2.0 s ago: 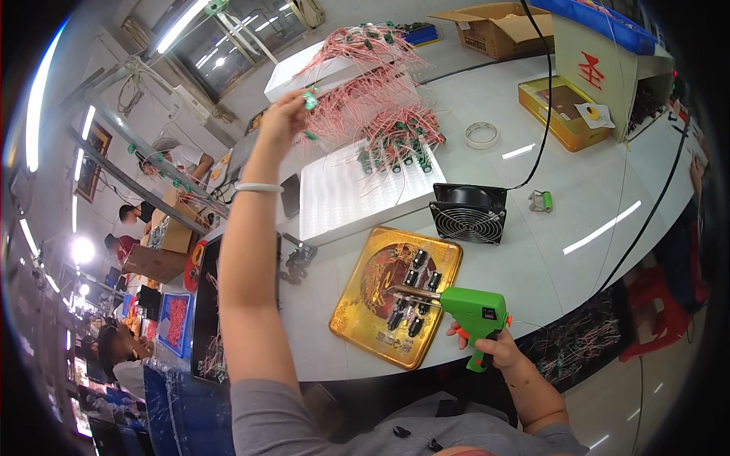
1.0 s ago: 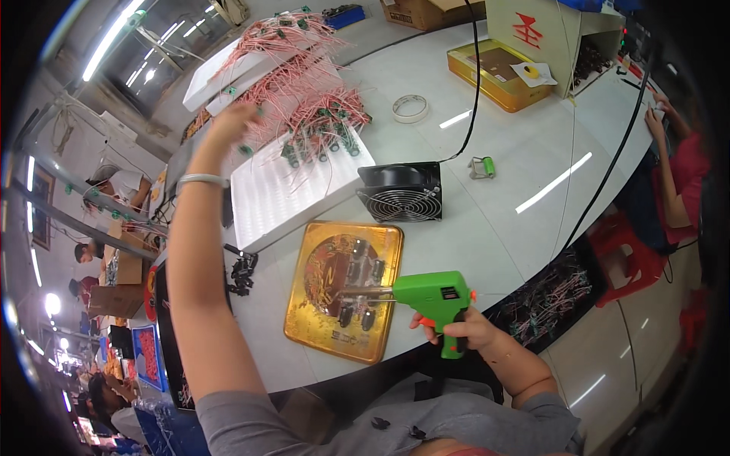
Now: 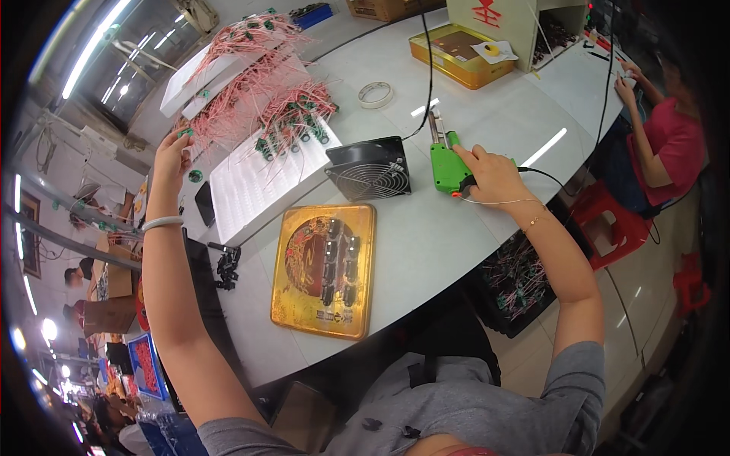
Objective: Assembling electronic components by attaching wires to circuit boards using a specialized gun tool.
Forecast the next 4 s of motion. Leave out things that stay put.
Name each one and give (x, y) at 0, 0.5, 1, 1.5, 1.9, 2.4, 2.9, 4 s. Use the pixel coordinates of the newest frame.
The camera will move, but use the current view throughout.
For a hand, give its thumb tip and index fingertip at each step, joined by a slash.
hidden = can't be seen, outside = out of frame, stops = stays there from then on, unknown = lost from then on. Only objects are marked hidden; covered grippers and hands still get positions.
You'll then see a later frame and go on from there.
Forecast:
small green circuit boards joined by red and white wires: (187, 137) (215, 154) (238, 177) (238, 177) (238, 177) (238, 177) (238, 177) (252, 143)
stack of white foam trays with wired boards: (234, 74) (234, 74) (234, 74) (234, 74) (234, 74) (244, 100) (246, 87) (217, 86)
left hand: (187, 133)/(189, 128) (216, 154)/(214, 147) (269, 274)/(261, 252) (217, 250)/(218, 249) (217, 172)/(220, 170) (235, 163)/(232, 165) (234, 144)/(228, 145) (255, 101)/(258, 102)
right hand: (481, 187)/(462, 150) (487, 242)/(492, 200) (479, 339)/(470, 315) (381, 212)/(353, 182) (310, 75)/(311, 72) (321, 75)/(327, 73) (310, 76)/(318, 76) (249, 93)/(257, 91)

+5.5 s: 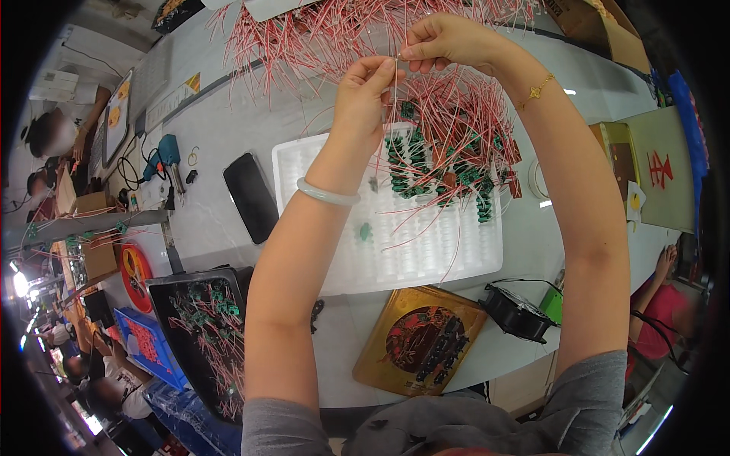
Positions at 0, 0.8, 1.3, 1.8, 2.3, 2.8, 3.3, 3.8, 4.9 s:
small green circuit boards joined by red and white wires: (374, 182) (366, 164) (366, 163) (371, 166) (376, 169) (360, 146) stops
stack of white foam trays with wired boards: (354, 21) (354, 21) (354, 21) (354, 21) (354, 21) (354, 21) (354, 21) outside (359, 12)
left hand: (392, 62)/(392, 61) (390, 58)/(394, 58) (411, 65)/(408, 64) (416, 52)/(412, 49) (434, 251)/(434, 245) (295, 155)/(296, 134) (290, 143)/(305, 121) (302, 32)/(308, 31) (334, 110)/(331, 103)
right hand: (403, 55)/(414, 61) (404, 56)/(420, 62) (414, 58)/(430, 57) (418, 60)/(429, 60) (445, 44)/(443, 41) (493, 189)/(507, 193) (506, 126)/(511, 128) outside (497, 35)/(482, 35)

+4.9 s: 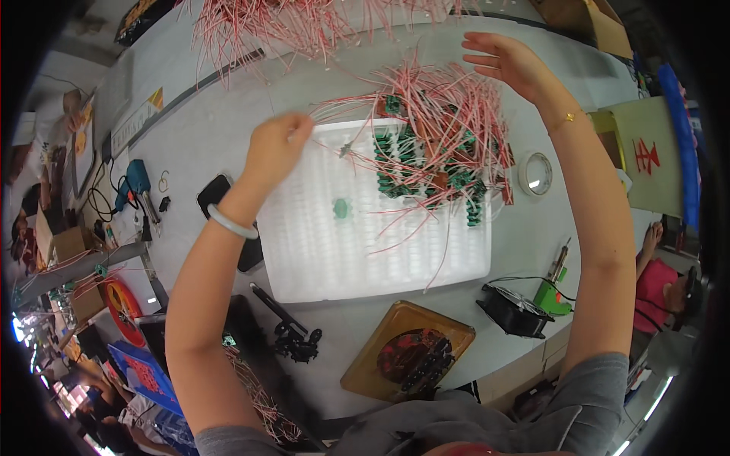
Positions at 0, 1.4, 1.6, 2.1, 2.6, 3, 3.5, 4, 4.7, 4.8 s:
left hand: (306, 125)/(302, 117) (314, 350)/(320, 350) (377, 392)/(383, 390) (423, 345)/(419, 340) (420, 356)/(420, 349) (424, 341)/(424, 331) (401, 389)/(399, 382) (406, 403)/(395, 409) (414, 386)/(399, 377) (414, 387)/(398, 379)
right hand: (485, 35)/(467, 34) (478, 370)/(491, 361) (478, 358)/(488, 355) (492, 356)/(488, 347) (495, 364)/(487, 351) (484, 361)/(478, 353) (492, 348)/(494, 344) (496, 352)/(499, 349) (543, 312)/(550, 308) (568, 324)/(575, 330)

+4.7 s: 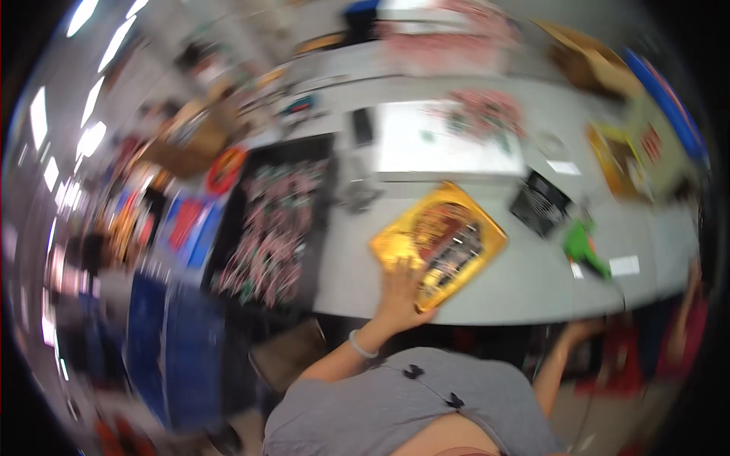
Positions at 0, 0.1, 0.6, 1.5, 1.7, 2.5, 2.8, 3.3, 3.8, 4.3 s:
green soldering gun: (581, 246) (581, 246) (589, 251) (621, 318) (623, 317) (599, 302) (598, 299) stops
small green circuit boards joined by red and white wires: (443, 114) (443, 114) (443, 114) (443, 114) (443, 114) (443, 114) (443, 114) (433, 105) (423, 78) (460, 115)
left hand: (440, 311)/(432, 265) (440, 309)/(431, 263) (445, 310)/(437, 265) (448, 315)/(427, 265) (449, 315)/(430, 267) (438, 212)/(438, 207) (424, 115)/(424, 116) (412, 117)/(417, 105) (375, 94)/(373, 79) (427, 123)/(428, 109)
right hand: (591, 320)/(599, 320) (619, 322)/(628, 332) (597, 275)/(599, 238) (599, 330)/(618, 300) (599, 340)/(613, 301) (577, 329)/(583, 296) (573, 330)/(577, 297) (569, 331)/(571, 298) (571, 328)/(571, 295) (570, 327)/(568, 292)

